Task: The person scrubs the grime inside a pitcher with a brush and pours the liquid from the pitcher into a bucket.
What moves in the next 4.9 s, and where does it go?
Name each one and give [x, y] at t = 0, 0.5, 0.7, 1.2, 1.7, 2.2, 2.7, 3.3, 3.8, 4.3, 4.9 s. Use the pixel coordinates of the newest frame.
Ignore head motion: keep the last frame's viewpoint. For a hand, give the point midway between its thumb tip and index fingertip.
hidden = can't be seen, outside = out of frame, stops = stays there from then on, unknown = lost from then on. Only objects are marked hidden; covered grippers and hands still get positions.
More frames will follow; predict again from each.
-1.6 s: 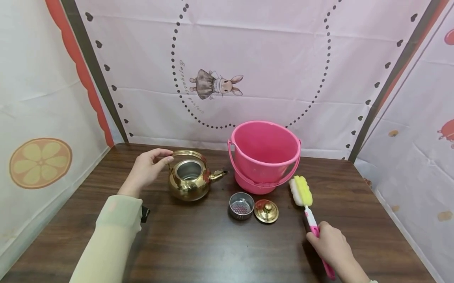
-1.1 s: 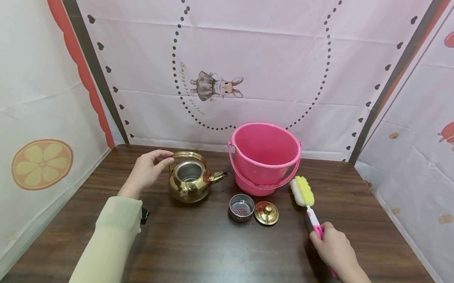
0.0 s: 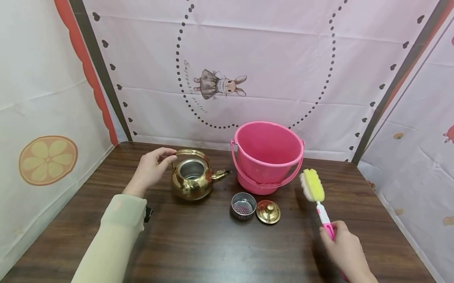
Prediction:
sponge brush with pink and white handle: [321, 211] [326, 206] [326, 204] [327, 198] [330, 195] [330, 192] [326, 190] [321, 189] [314, 189] [305, 187] [297, 185]
right hand: [316, 226] [319, 221] [320, 219] [322, 214] [323, 211] [323, 209] [318, 208] [314, 207] [307, 207] [299, 206] [291, 205]

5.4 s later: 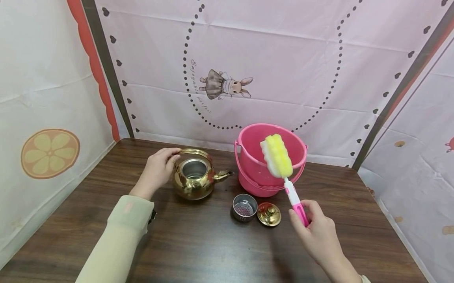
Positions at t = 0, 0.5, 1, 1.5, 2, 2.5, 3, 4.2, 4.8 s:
sponge brush with pink and white handle: [289, 188] [278, 188] [258, 195] [241, 204] [233, 194] [224, 185] [217, 179] [207, 170] [207, 169]
right hand: [284, 208] [273, 210] [257, 214] [245, 221] [239, 209] [234, 198] [228, 190] [218, 172] [216, 170]

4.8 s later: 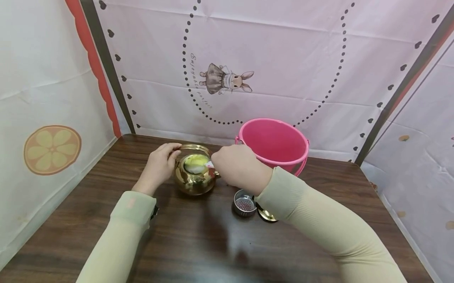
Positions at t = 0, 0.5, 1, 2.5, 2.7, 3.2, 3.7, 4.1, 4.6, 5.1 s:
right hand: [216, 166] [215, 168] [214, 172] [209, 165] [208, 167] [205, 168] [208, 171] [214, 170] [219, 169] [222, 174]

